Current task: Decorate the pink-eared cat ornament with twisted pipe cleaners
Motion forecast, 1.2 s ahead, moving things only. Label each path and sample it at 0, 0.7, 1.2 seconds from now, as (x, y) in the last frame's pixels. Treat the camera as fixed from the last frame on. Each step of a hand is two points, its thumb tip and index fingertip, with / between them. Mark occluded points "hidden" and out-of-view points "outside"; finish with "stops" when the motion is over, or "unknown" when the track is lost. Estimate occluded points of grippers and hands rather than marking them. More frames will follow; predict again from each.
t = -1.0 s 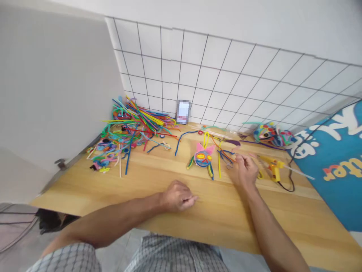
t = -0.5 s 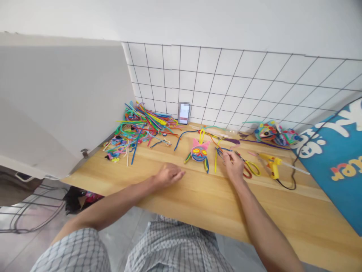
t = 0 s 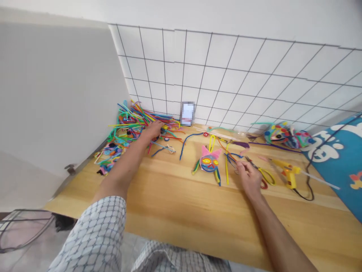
left hand: (159, 129)/(165, 125) (159, 121)/(163, 119) (160, 126)/(164, 124)

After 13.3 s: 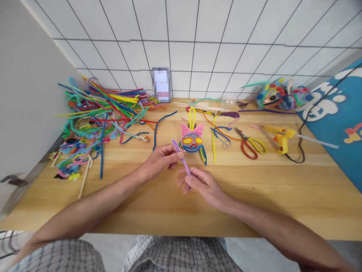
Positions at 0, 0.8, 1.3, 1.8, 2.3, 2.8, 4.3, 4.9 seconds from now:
light purple pipe cleaner: (183, 159) (195, 169) (206, 158) (201, 160) (202, 159) (201, 157) (205, 140) (163, 112)
left hand: (186, 155)/(183, 156) (207, 164)/(198, 170) (203, 171)/(190, 177) (201, 167)/(199, 173) (193, 171)/(195, 180) (184, 169)/(181, 184) (172, 156)/(168, 168) (157, 114)/(153, 116)
right hand: (185, 176)/(178, 174) (206, 144)/(211, 155) (215, 141)/(220, 153) (206, 148)/(205, 155) (212, 141)/(207, 148) (218, 139)/(213, 147) (224, 137)/(216, 137) (208, 154)/(206, 155)

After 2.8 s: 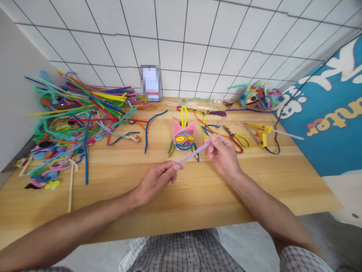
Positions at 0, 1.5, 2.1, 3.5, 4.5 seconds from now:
light purple pipe cleaner: (195, 153) (199, 137) (154, 111) (154, 116) (154, 116)
left hand: (178, 166)/(176, 181) (168, 153)/(164, 165) (148, 113)/(143, 115) unknown
right hand: (210, 135)/(206, 143) (216, 133)/(208, 134) (201, 150)/(199, 152) (181, 216)/(174, 218) (176, 208)/(171, 208)

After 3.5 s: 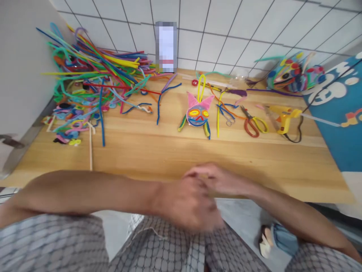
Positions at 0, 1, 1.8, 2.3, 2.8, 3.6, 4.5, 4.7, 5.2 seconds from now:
light purple pipe cleaner: (168, 83) (168, 83) (174, 77) (174, 75) (174, 76) hidden (171, 79) stops
right hand: (190, 181)/(182, 183) (184, 176)/(179, 176) (186, 173)/(183, 175) (184, 167)/(181, 170) (182, 164)/(179, 168) (216, 117)/(220, 112) (202, 125)/(207, 112) stops

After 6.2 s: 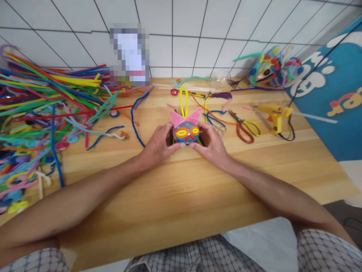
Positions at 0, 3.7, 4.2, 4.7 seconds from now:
left hand: (183, 144)/(179, 128) (281, 249)/outside outside outside

